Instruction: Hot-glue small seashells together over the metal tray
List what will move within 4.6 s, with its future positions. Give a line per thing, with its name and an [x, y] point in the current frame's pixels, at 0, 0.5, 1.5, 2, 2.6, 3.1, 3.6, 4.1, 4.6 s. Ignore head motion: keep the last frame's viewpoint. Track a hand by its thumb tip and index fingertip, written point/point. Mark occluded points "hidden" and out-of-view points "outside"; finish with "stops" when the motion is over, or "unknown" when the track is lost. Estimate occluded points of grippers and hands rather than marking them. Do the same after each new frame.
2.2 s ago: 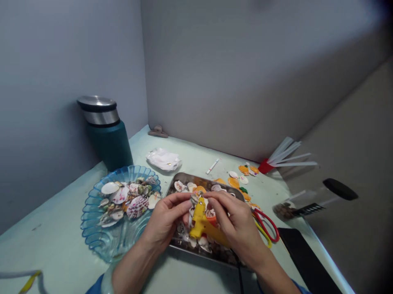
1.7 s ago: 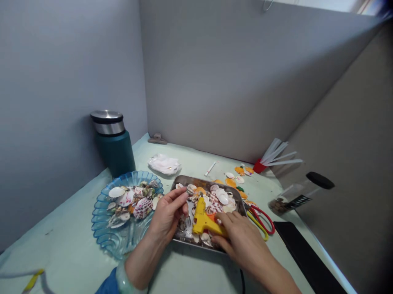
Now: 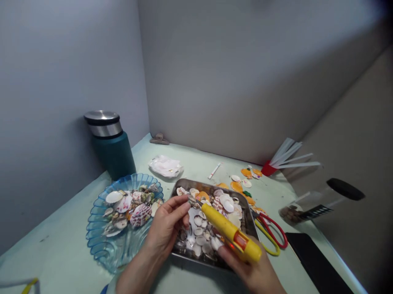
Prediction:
yellow hot glue gun: [232, 234] [233, 237] [237, 234] [236, 236] [240, 235] [208, 229] [207, 237] stops
small glued seashell cluster: [193, 201] [194, 203] [198, 203] [197, 204] [197, 203] [194, 202] [199, 207] stops
left hand: [191, 204]/[190, 199] [193, 204]/[191, 199] [195, 207]/[195, 201] [194, 206]/[195, 199] [194, 205]/[195, 200] [191, 203]/[190, 199] [198, 210]/[198, 203] stops
right hand: [219, 247]/[219, 241] [217, 250]/[216, 245] [224, 248]/[219, 234] [222, 251]/[217, 236] [224, 248]/[219, 233] [220, 244]/[213, 225] [213, 214]/[208, 213] [209, 213]/[206, 221] [211, 211]/[204, 215]

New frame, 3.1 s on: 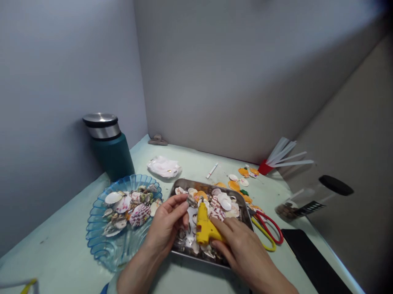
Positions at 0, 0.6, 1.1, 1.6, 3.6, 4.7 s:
yellow hot glue gun: [206, 227] [203, 235] stops
small glued seashell cluster: [192, 201] [197, 205] stops
left hand: [189, 202]/[188, 198] [195, 208]/[196, 202] [197, 210]/[197, 204] [196, 209]/[197, 204] [194, 207]/[193, 201] [196, 208]/[196, 204]
right hand: [218, 241]/[211, 223] [210, 211]/[204, 210] [206, 210]/[203, 218] [208, 209]/[201, 213] [250, 241]/[248, 240] [203, 205]/[199, 206]

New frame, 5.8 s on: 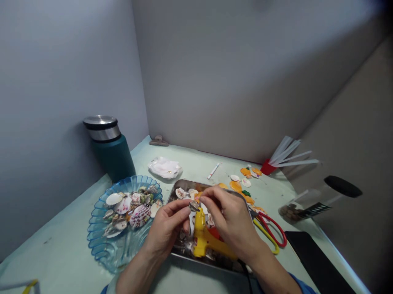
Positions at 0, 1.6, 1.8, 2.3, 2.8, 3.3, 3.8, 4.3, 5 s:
red and yellow scissors: [270, 228] hidden hidden [262, 225] [227, 177] [196, 174] stops

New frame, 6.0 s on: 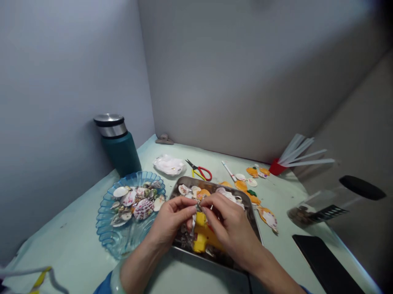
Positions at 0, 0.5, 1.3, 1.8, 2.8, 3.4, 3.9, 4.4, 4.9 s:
right hand: [206, 209]/[201, 213] [204, 212]/[200, 213] [210, 204]/[202, 204] [204, 211]/[197, 203] [202, 212]/[202, 211] [203, 212]/[201, 211] [202, 212]/[202, 213] [202, 213]/[203, 214] [202, 213]/[203, 217]

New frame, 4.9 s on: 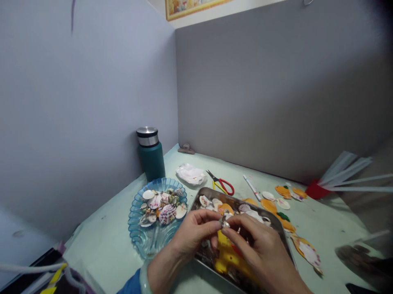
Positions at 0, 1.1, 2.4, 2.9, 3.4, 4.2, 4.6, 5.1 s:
left hand: [223, 224]/[224, 223] [223, 226]/[223, 225] [223, 224]/[225, 220] [220, 220]/[221, 216] [227, 231]/[225, 212] [226, 228]/[226, 213] [228, 231]/[224, 210] [227, 228]/[223, 214]
right hand: [227, 228]/[227, 233] [228, 231]/[228, 228] [229, 226]/[226, 225] [231, 226]/[226, 221] [232, 228]/[225, 223] [230, 227]/[226, 226] [231, 227]/[226, 224] [231, 227]/[225, 221]

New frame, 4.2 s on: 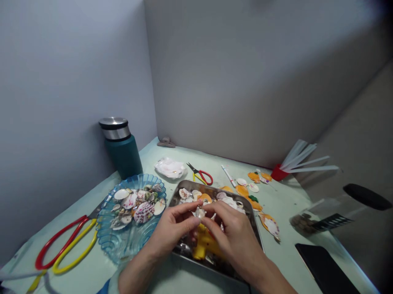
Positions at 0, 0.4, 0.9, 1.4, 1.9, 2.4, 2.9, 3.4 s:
small glued seashell cluster: [200, 213] [200, 213] [201, 211] [200, 212] [201, 213] [203, 214] [198, 227] hidden
red and yellow scissors: [74, 238] [74, 238] [74, 238] [74, 238] [74, 238] [74, 238] [75, 235] [67, 245]
left hand: [201, 219]/[203, 204] [203, 221]/[201, 201] [203, 218]/[200, 205] [200, 215]/[199, 206] [201, 219]/[197, 205] [188, 213]/[187, 205] [78, 247]/[80, 233] [46, 270]/[60, 242]
right hand: [206, 217]/[202, 216] [207, 217]/[202, 214] [207, 217]/[202, 212] [206, 216]/[202, 219] [204, 217]/[202, 218] [204, 218]/[204, 216] [200, 228]/[199, 230] [117, 293]/outside

